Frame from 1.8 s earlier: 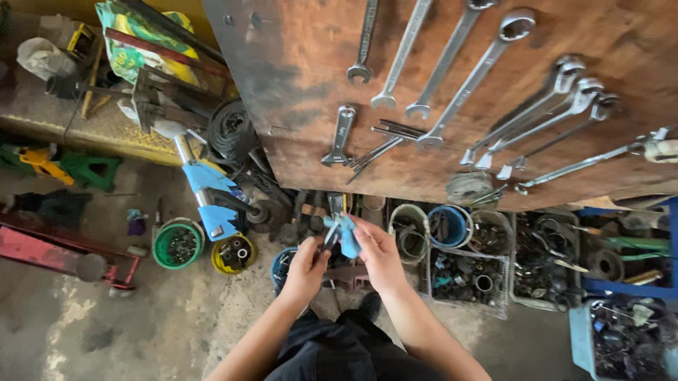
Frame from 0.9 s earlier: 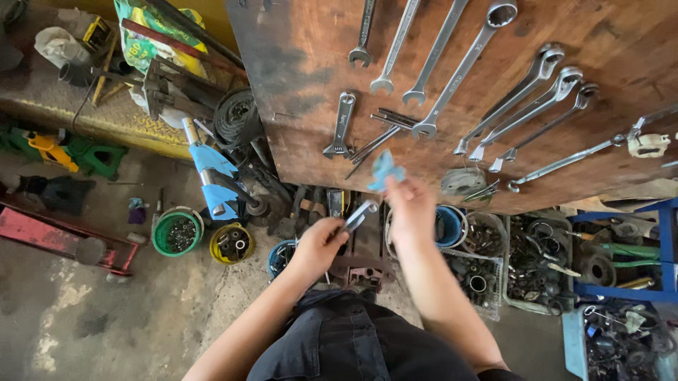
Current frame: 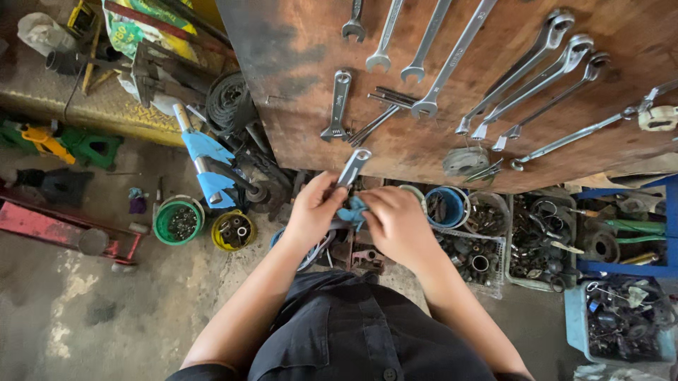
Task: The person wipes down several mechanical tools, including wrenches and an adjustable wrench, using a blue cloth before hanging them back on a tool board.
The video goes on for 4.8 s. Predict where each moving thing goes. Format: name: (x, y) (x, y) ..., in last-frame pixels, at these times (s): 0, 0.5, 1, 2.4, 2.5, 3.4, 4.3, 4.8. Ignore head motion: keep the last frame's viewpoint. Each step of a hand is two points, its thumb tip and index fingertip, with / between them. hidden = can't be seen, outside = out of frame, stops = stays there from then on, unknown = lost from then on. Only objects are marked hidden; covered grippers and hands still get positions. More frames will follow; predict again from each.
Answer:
blue cloth: (353, 213) (346, 235) (341, 230) (369, 207) (377, 210) (455, 264) (437, 212) (448, 221)
silver strap wrench with brown strap: (343, 184) (351, 201) (343, 200) (354, 167) (356, 165) (369, 143) (385, 170) (393, 178)
left hand: (344, 190)/(344, 183) (355, 207)/(355, 194) (346, 206)/(348, 194) (357, 172)/(359, 156) (363, 170)/(364, 157) (375, 144)/(378, 138) (369, 151)/(387, 158) (374, 156)/(387, 164)
right hand: (365, 213)/(361, 196) (345, 223)/(341, 217) (347, 212)/(343, 203) (369, 205)/(375, 200) (377, 210)/(381, 205) (456, 265)/(457, 259) (433, 228)/(435, 212) (451, 232)/(449, 224)

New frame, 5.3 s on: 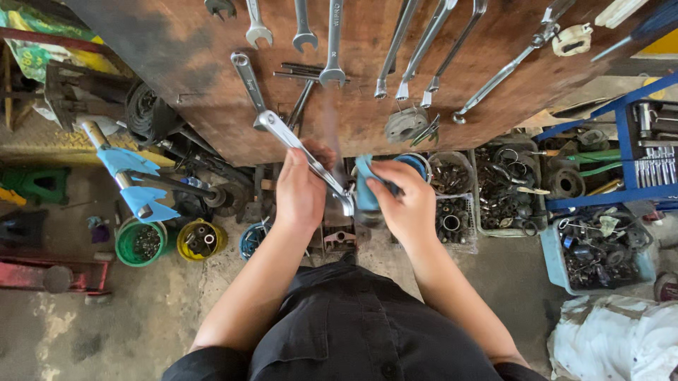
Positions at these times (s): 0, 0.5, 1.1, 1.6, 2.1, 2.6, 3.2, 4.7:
blue cloth: (366, 183) (341, 197) (341, 194) (319, 200) (308, 170) (318, 127) (301, 150) hidden
silver strap wrench with brown strap: (307, 159) (331, 174) (328, 178) (293, 195) (279, 190) (246, 196) (201, 145) (206, 176)
left hand: (292, 149)/(311, 145) (317, 161)/(342, 167) (333, 167)/(351, 161) (313, 181)/(322, 162) (302, 202)/(289, 182) (276, 210)/(271, 202) (240, 179)/(236, 174) (226, 214)/(224, 211)
right hand: (369, 184)/(372, 173) (350, 194)/(346, 177) (332, 201)/(326, 174) (322, 191)/(321, 176) (318, 175)/(317, 162) (327, 130)/(330, 121) (304, 147)/(303, 140) (261, 103)/(264, 99)

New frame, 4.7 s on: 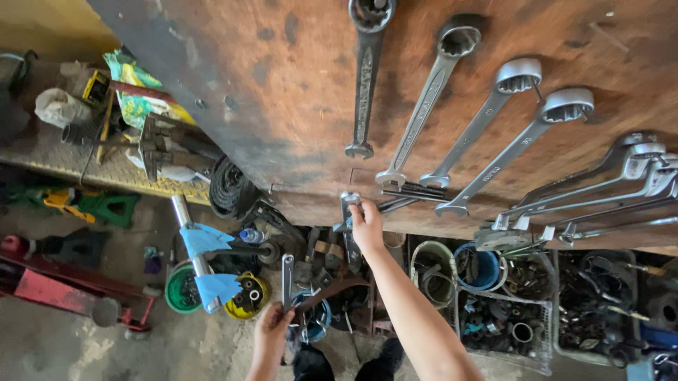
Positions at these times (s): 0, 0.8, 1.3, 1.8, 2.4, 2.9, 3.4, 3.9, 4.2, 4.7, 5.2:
blue cloth: hidden (428, 332) (448, 364) (444, 371) (409, 336) hidden hidden hidden hidden (398, 369) outside
silver strap wrench with brown strap: (287, 296) (335, 217) (336, 209) (336, 203) (342, 195) stops
adjustable wrench: (349, 215) (409, 312) (431, 340) (425, 342) (394, 325) (343, 258) (338, 216) (336, 211) (335, 215) (340, 201) (340, 201)
left hand: (291, 314)/(288, 309) (335, 230)/(334, 223) (339, 221)/(338, 215) (338, 215)/(338, 210) (326, 206)/(322, 202) (345, 269)/(345, 258) (335, 223)/(334, 222) (336, 206)/(334, 202) (336, 206)/(335, 203) (358, 323)/(359, 330) outside/(405, 378)
right hand: (352, 206)/(355, 200) (433, 319)/(429, 313) (457, 341)/(458, 334) (453, 343)/(452, 341) (416, 323)/(418, 315) (353, 256)/(357, 248) (340, 205)/(345, 203) (340, 195)/(345, 195) (344, 237)/(349, 229) (398, 351)/(394, 344) outside/(416, 380)

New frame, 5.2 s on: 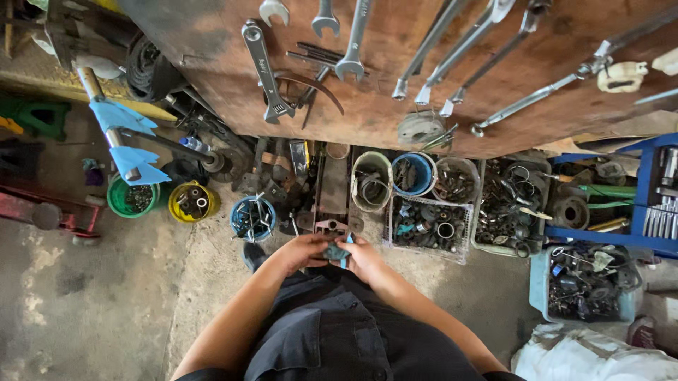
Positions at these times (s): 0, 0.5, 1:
blue cloth: (339, 251) (344, 264) (345, 272)
left hand: (324, 239)/(330, 237) (330, 265)/(335, 250) (332, 275)/(337, 261)
right hand: (341, 243)/(339, 238) (350, 269)/(338, 250) (348, 275)/(343, 260)

